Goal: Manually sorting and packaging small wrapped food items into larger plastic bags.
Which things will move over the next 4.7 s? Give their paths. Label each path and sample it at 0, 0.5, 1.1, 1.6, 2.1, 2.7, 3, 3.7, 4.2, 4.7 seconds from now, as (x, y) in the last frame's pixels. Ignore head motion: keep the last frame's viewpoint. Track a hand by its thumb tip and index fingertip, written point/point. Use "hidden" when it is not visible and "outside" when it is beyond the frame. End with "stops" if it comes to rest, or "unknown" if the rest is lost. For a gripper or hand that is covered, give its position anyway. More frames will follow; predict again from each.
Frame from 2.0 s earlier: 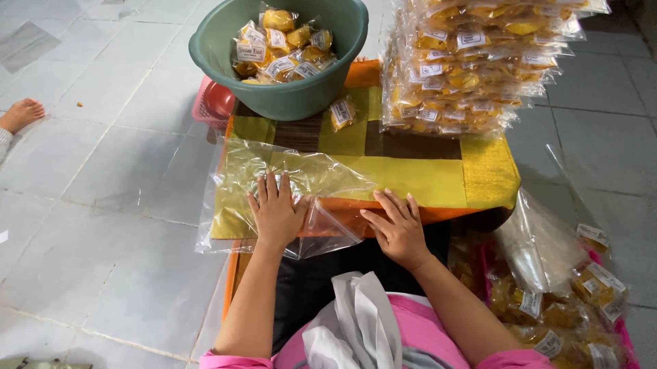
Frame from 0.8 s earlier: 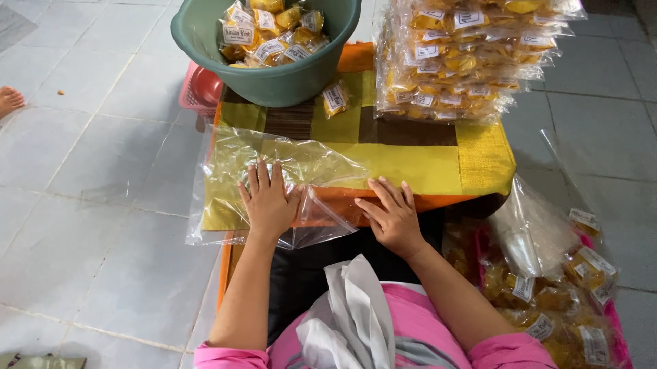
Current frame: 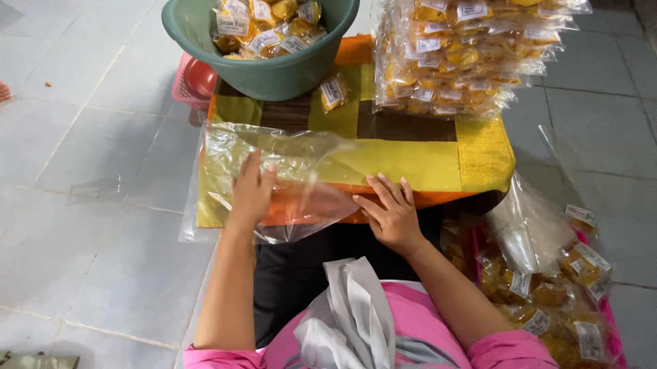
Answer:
large clear plastic bag: (269, 182) (273, 186) (265, 182) (265, 182) (302, 175) stops
wrapped yellow pastry with white label: (333, 92) (333, 92) (328, 90) (353, 100) (401, 139) (353, 167) (353, 184) (352, 159) (347, 158) (344, 163)
left hand: (276, 165)/(260, 150) (321, 187)/(298, 149) (316, 196)/(293, 160) (321, 192)/(299, 158) (350, 191)/(346, 157) (340, 153)/(339, 150) (349, 160)/(347, 160) (356, 177)/(351, 171) (347, 172)/(337, 168) (337, 161)/(324, 147)
right hand: (362, 208)/(354, 198) (392, 173)/(380, 169) (321, 97)/(341, 78) (354, 112)/(376, 81) (400, 156)/(404, 126) (350, 181)/(360, 155) (360, 168)/(362, 165) (364, 172)/(365, 170) (365, 169)/(370, 170) (359, 172)/(370, 150)

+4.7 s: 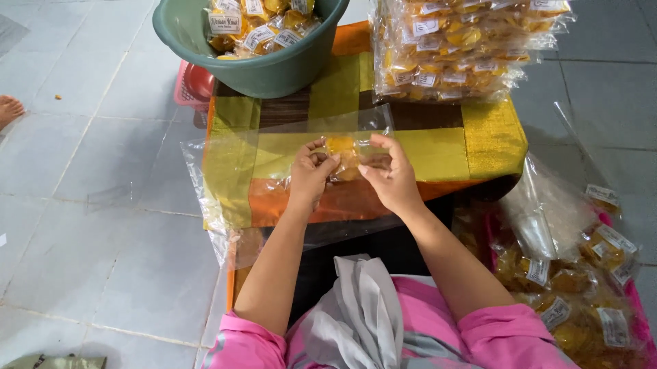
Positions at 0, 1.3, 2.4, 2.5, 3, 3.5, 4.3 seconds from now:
large clear plastic bag: (294, 182) (298, 175) (299, 181) (296, 182) (283, 186) (315, 180) (340, 182)
wrapped yellow pastry with white label: (344, 157) (388, 140) (376, 166) (368, 167) (359, 164) (349, 161) (319, 142)
left hand: (337, 156)/(323, 142) (354, 174)/(352, 159) (373, 172)/(355, 138) (371, 172)/(355, 138) (368, 174)/(358, 143) (356, 176)/(338, 136) (321, 194)/(288, 163)
right hand: (360, 166)/(369, 142) (387, 149)/(399, 129) (389, 176)/(375, 159) (375, 172)/(368, 156) (354, 178)/(360, 172) (365, 209)/(362, 173) (349, 194)/(336, 166)

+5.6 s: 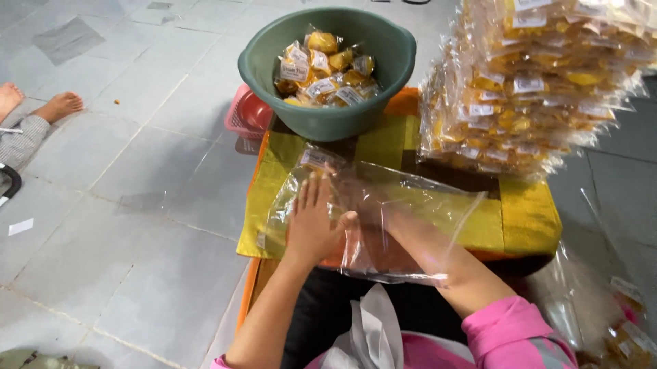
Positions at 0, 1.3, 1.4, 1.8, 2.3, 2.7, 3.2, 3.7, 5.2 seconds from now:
large clear plastic bag: (364, 217) (373, 203) (373, 203) (373, 203) (351, 200) (369, 219) stops
wrapped yellow pastry with white label: (320, 163) (307, 159) stops
wrapped yellow pastry with white label: hidden (334, 72) (336, 73) (345, 43) (406, 178) (390, 241) (364, 223) (375, 180) (411, 199)
left hand: (357, 212)/(326, 179) (397, 224)/(384, 188) (396, 224)/(383, 188) (401, 228)/(384, 190) (388, 222)/(387, 189) (391, 242)/(379, 226) (357, 219)/(353, 219) (367, 182)/(361, 179) (397, 198)/(399, 183)
right hand: (360, 167)/(336, 163) (343, 93)/(328, 83) (350, 94)/(338, 89) (344, 45)/(354, 24) (411, 185)/(416, 161) (400, 258)/(405, 221) (426, 224)/(443, 207) (428, 222)/(451, 201) (440, 188)/(426, 187)

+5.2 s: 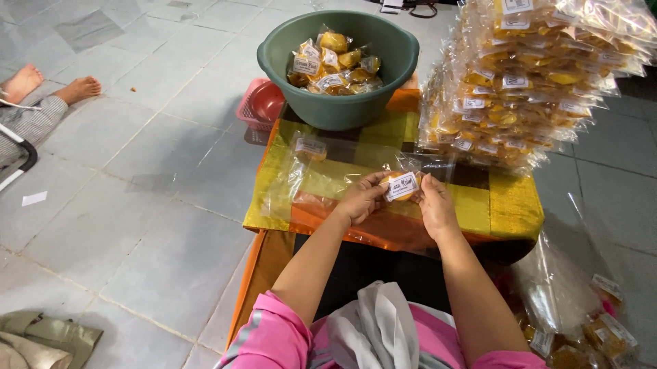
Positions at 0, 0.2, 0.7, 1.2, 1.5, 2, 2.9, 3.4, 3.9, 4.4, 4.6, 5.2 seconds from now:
wrapped yellow pastry with white label: (400, 186) (402, 188) (401, 194) (401, 192) (406, 195) (393, 185) (398, 205) (396, 204) (390, 208) (393, 208) stops
left hand: (388, 185)/(391, 172) (390, 187)/(392, 174) (393, 187)/(389, 183) (391, 185)/(385, 177) (409, 212)/(402, 170) (395, 190)/(388, 183) (395, 184)/(392, 191) (392, 183)/(392, 186) (395, 194)/(392, 190) (392, 190)/(393, 184) (387, 194)/(389, 189) (401, 203)/(392, 178)
right hand: (426, 175)/(414, 174) (425, 178)/(416, 177) (421, 193)/(426, 189) (427, 190)/(437, 191) (437, 178)/(437, 185) (423, 186)/(417, 173) (404, 190)/(405, 189) (399, 194)/(403, 188) (397, 196)/(399, 188) (399, 198)/(401, 189) (401, 202)/(400, 193) (407, 204)/(406, 202)

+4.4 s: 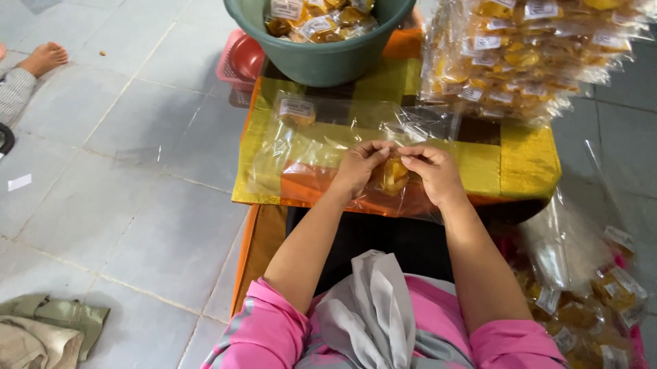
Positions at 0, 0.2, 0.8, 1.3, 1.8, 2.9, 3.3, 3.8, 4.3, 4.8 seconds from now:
left hand: (391, 152)/(392, 146) (386, 156)/(388, 151) (401, 167)/(391, 138) (399, 170)/(392, 139) (396, 170)/(391, 138) (400, 160)/(394, 138) stops
right hand: (399, 161)/(401, 150) (401, 165)/(400, 155) (408, 166)/(407, 164) (418, 159)/(410, 153) (397, 166)/(406, 148) stops

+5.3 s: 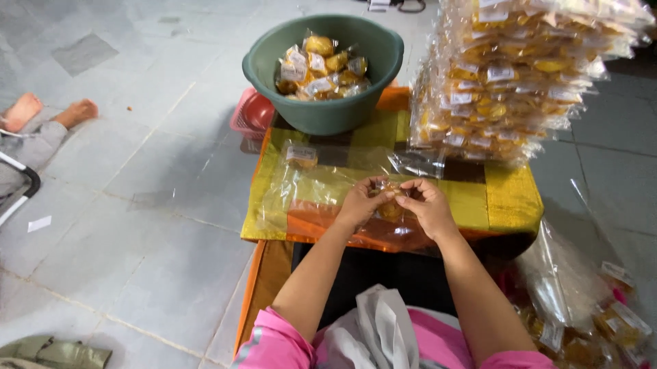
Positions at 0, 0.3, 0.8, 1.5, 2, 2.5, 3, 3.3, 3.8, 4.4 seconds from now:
right hand: (394, 201)/(401, 186) (393, 202)/(400, 186) (395, 201)/(402, 186) (394, 201)/(402, 185) (394, 201)/(402, 185) (396, 199)/(403, 184) (397, 198)/(402, 183) (398, 197)/(402, 182) (399, 207)/(384, 181) (407, 209)/(401, 184)

